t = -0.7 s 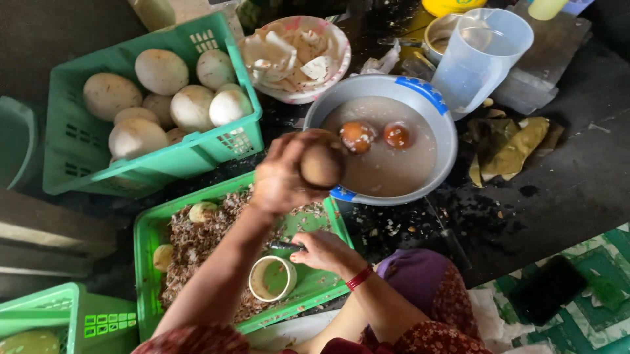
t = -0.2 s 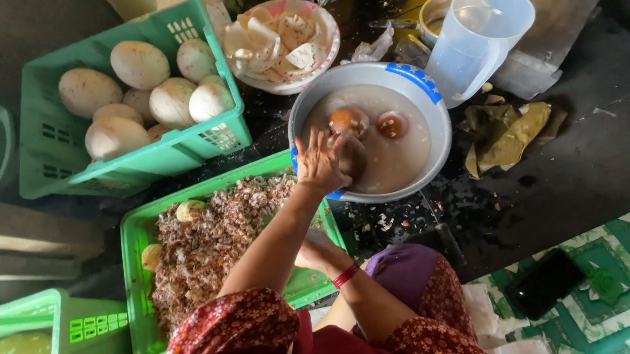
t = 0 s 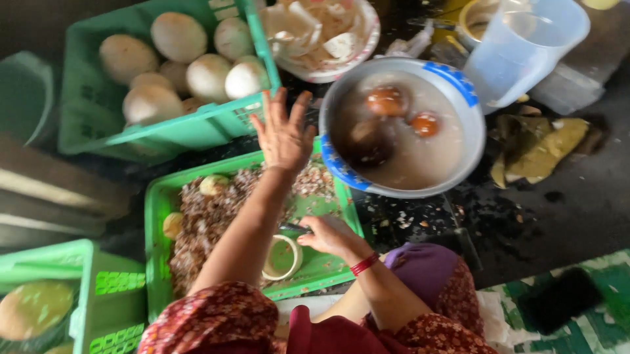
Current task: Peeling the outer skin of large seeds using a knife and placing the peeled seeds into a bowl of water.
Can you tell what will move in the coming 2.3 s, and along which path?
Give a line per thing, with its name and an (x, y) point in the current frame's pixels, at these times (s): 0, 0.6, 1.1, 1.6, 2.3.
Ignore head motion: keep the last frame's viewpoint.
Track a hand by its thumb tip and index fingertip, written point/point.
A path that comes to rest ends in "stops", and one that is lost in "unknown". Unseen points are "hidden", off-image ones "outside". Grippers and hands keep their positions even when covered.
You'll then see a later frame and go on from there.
light brown round seed: (35, 309) (35, 309) (65, 329) (53, 335) (325, 154)
black-handled peeling knife: (294, 229) (312, 210) (304, 222) (301, 232) (291, 223)
left hand: (311, 131)/(307, 96) outside (62, 337)/(19, 337) (81, 332)/(32, 321) (338, 189)/(313, 126)
right hand: (302, 244)/(304, 230) (316, 223)/(314, 207) (309, 235)/(306, 221) (302, 246)/(302, 229) (291, 231)/(296, 221)

